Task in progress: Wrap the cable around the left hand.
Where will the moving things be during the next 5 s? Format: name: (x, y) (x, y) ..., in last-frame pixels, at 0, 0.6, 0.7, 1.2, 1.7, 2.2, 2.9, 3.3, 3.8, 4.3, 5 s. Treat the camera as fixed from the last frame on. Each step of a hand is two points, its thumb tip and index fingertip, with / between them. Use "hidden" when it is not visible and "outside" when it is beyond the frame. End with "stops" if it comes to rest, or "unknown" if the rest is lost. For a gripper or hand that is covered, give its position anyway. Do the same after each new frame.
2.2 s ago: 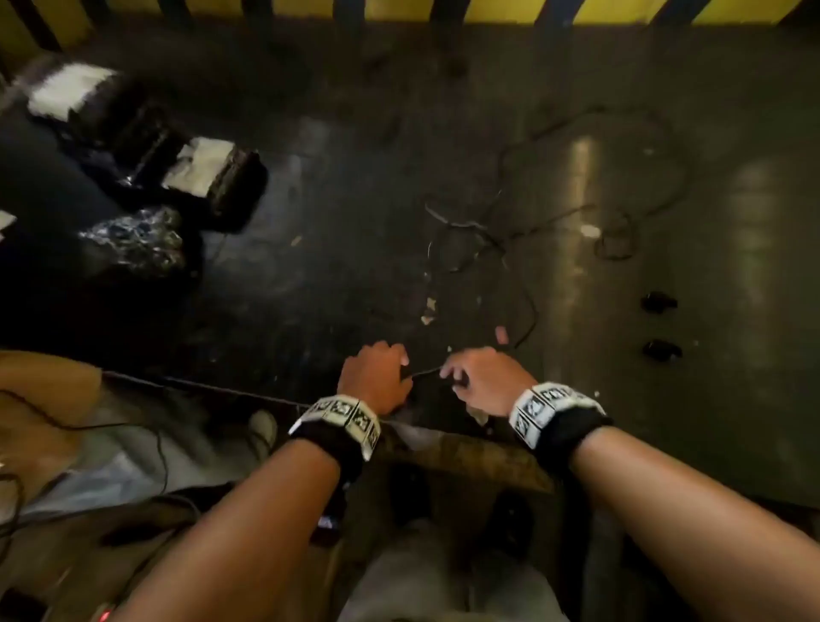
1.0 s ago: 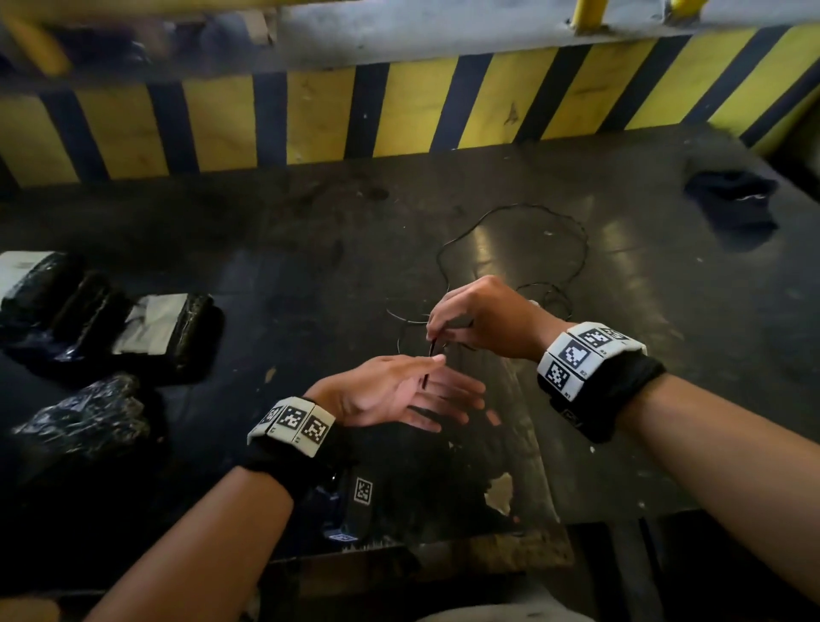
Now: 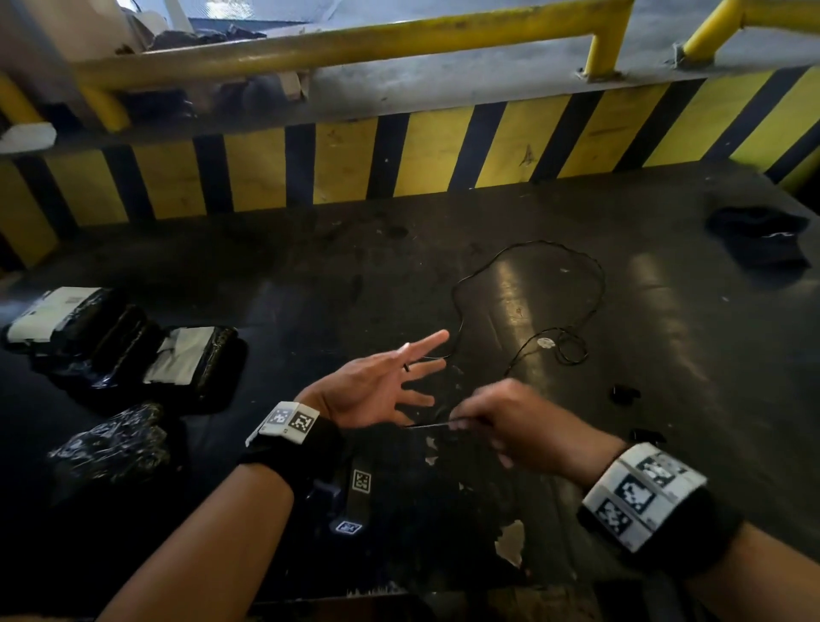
black cable: (512, 321) (447, 346) (447, 353) (454, 341) (462, 361) (471, 362) (460, 352) (464, 327) (440, 326) (467, 354) (451, 344)
left hand: (420, 349)/(444, 335) (452, 402)/(488, 400) (452, 406)/(493, 405) (455, 324)/(498, 308) (437, 295)/(462, 284) (481, 343)/(492, 343) (466, 341)/(507, 334) (468, 288)/(512, 276) (436, 285)/(459, 280) (471, 329)/(496, 323) (462, 309)/(504, 301)
right hand: (460, 426)/(450, 431) (447, 293)/(442, 292) (448, 288)/(444, 289) (461, 379)/(460, 386) (457, 428)/(463, 436) (486, 328)/(485, 339) (462, 282)/(452, 282) (464, 380)/(456, 391) (466, 396)/(457, 398) (475, 287)/(467, 282) (462, 349)/(456, 351)

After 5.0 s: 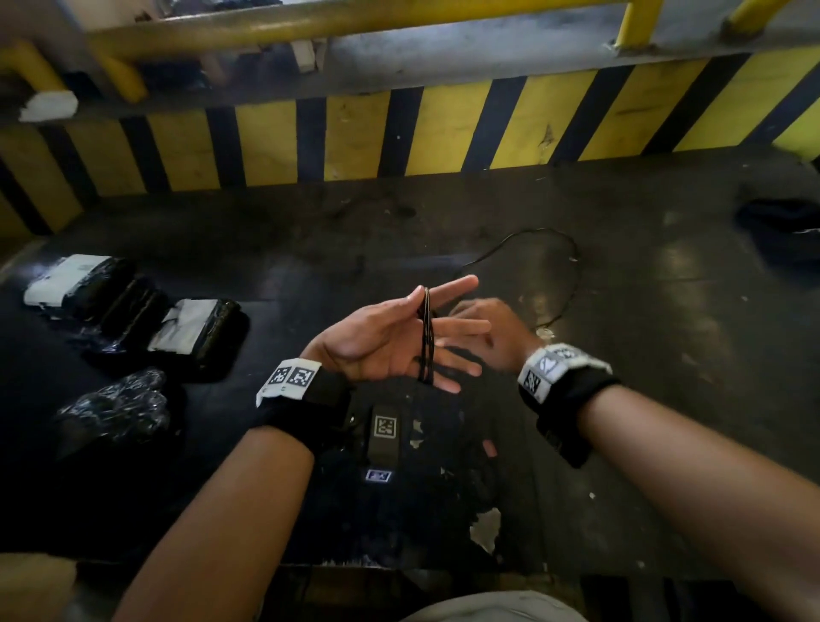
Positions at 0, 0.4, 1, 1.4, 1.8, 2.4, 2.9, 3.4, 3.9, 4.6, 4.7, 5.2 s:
black cable: (427, 331) (412, 293) (432, 350) (457, 346) (470, 332) (432, 322) (450, 373) (446, 376) (442, 317) (413, 355) (423, 368) (441, 383)
left hand: (433, 296)/(480, 290) (410, 246)/(446, 237) (442, 316)/(464, 317) (466, 325)/(505, 320) (477, 292)/(529, 284) (430, 283)/(456, 275) (460, 342)/(486, 343) (460, 356)/(502, 354) (444, 277)/(501, 259) (420, 313)/(439, 310) (434, 331)/(452, 328) (450, 352)/(488, 348)
right hand: (442, 337)/(437, 338) (415, 400)/(412, 404) (450, 297)/(441, 300) (463, 254)/(452, 255) (466, 343)/(472, 356) (447, 406)/(449, 417) (470, 311)/(463, 310) (457, 294)/(440, 293) (439, 382)/(427, 377) (442, 363)/(440, 373) (454, 334)/(449, 343) (453, 268)/(442, 272)

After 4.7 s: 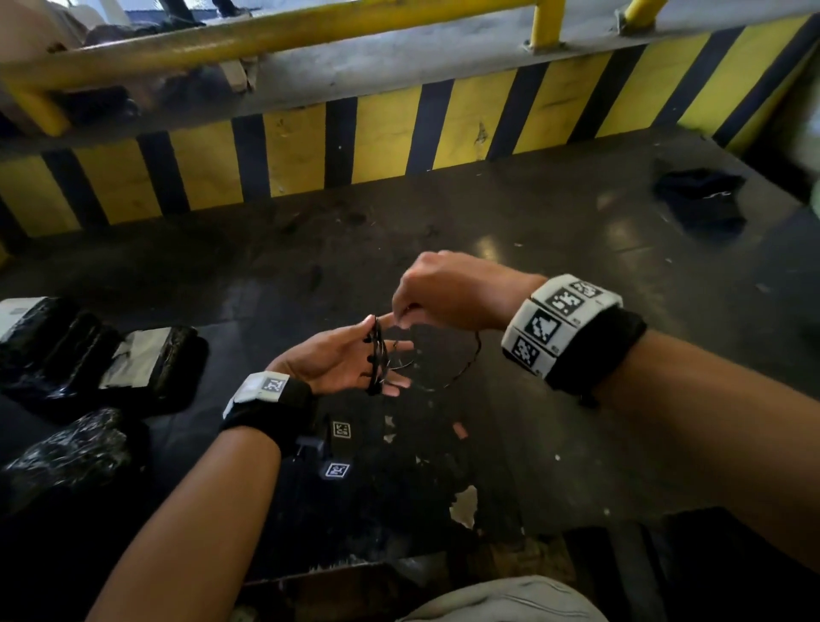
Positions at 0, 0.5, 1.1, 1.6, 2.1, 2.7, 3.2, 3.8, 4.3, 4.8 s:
black cable: (378, 357) (396, 366) (387, 290) (367, 311) (392, 371) (389, 352) (373, 285) (373, 348) (393, 376) (381, 353)
left hand: (384, 320)/(404, 317) (398, 335)/(436, 328) (381, 247)/(429, 235) (360, 271)/(392, 263) (400, 335)/(427, 333) (391, 313)/(440, 307) (362, 242)/(410, 230) (376, 310)/(398, 311) (397, 344)/(429, 345) (379, 320)/(425, 313)
right hand: (401, 318)/(398, 328) (393, 257)/(384, 262) (401, 378)/(399, 380) (396, 388)/(390, 394) (399, 266)/(387, 269) (399, 273)/(389, 274) (382, 398)/(382, 403) (392, 363)/(390, 371) (390, 269)/(382, 275) (390, 279)/(375, 284)

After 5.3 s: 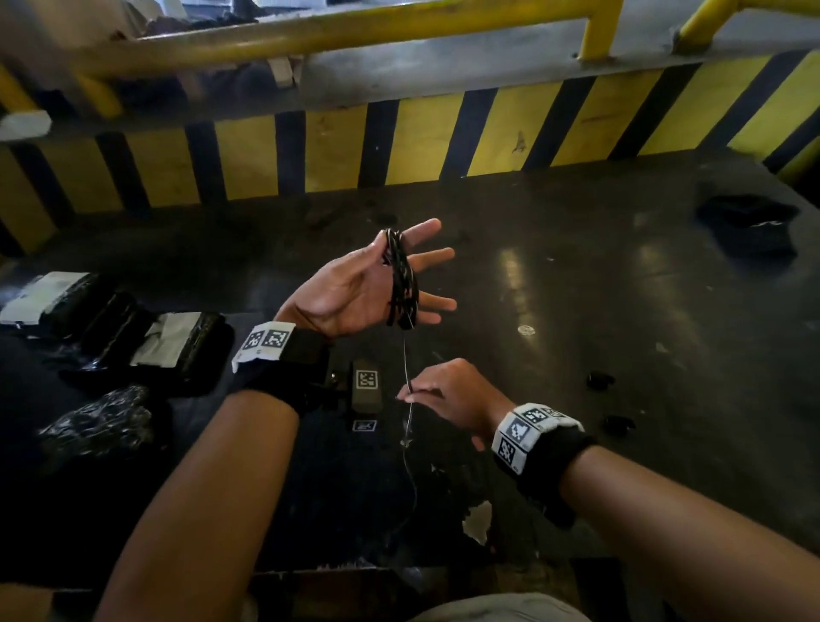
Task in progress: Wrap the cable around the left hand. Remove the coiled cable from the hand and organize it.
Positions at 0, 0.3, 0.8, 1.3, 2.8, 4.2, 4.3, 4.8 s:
black cable: (402, 282) (400, 298) (411, 372) (430, 380) (407, 359) (427, 395) stops
left hand: (399, 241)/(445, 235) (394, 258)/(431, 254) (416, 338)/(439, 346) (437, 350)/(479, 356) (409, 322)/(440, 335) (445, 356)/(422, 367) (445, 357)/(423, 367) (446, 356)/(434, 377)
right hand: (409, 396)/(401, 398) (413, 404)/(405, 407) (438, 317)/(423, 319) (441, 286)/(430, 286) (431, 360)/(428, 364) (461, 376)/(461, 369) (457, 378)/(459, 372) (453, 375)/(460, 370)

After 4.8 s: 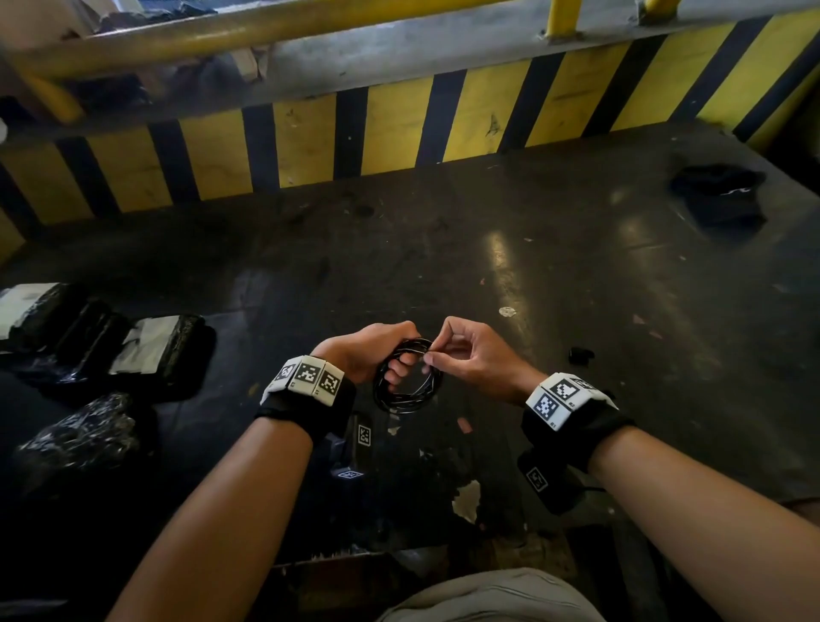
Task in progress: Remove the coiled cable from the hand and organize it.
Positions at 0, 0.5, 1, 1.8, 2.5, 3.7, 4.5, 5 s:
black cable: (407, 376) (437, 379) (454, 399) (534, 380) (542, 392) (525, 385) stops
small black cable clip: (599, 397) (599, 397) (599, 397) (599, 397) (572, 392) (538, 361) (533, 369) (530, 376)
left hand: (423, 340)/(411, 361) (440, 345)/(436, 369) (459, 365)/(456, 383) (540, 353)/(533, 370) (546, 368)/(543, 383) (527, 360)/(525, 377) stops
right hand: (430, 359)/(437, 354) (452, 360)/(464, 358) (464, 386)/(480, 388) (633, 401)/(626, 394) (576, 396)/(575, 390) (543, 367)/(536, 358) (542, 370)/(538, 364) (541, 377)/(532, 367)

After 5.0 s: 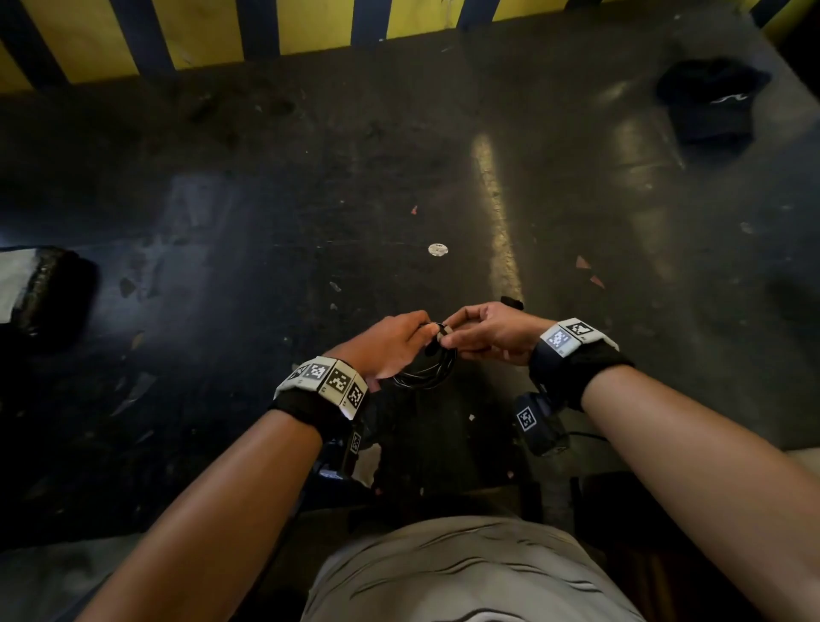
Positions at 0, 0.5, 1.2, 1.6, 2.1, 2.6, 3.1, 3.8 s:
black cable: (424, 358) (428, 351) (475, 350) (562, 335) (575, 312) (542, 282) (482, 303) (458, 321)
small black cable clip: (436, 341) (437, 333) (484, 332) (586, 325) (597, 305) (563, 270) (499, 288) (476, 306)
small black cable clip: (512, 303) (512, 303) (512, 303) (513, 307) (508, 296) (486, 292) (461, 314) (437, 324)
left hand: (436, 326)/(434, 342) (430, 318)/(429, 335) (475, 317)/(467, 328) (513, 305)/(513, 297) (509, 291)/(516, 290) (491, 290)/(493, 286) (458, 307)/(462, 309) (423, 333)/(432, 322)
right hand: (446, 344)/(441, 329) (441, 347)/(438, 331) (487, 342)/(479, 321) (584, 329)/(576, 311) (598, 307)/(593, 289) (565, 277)/(563, 253) (504, 291)/(492, 269) (479, 308)/(469, 291)

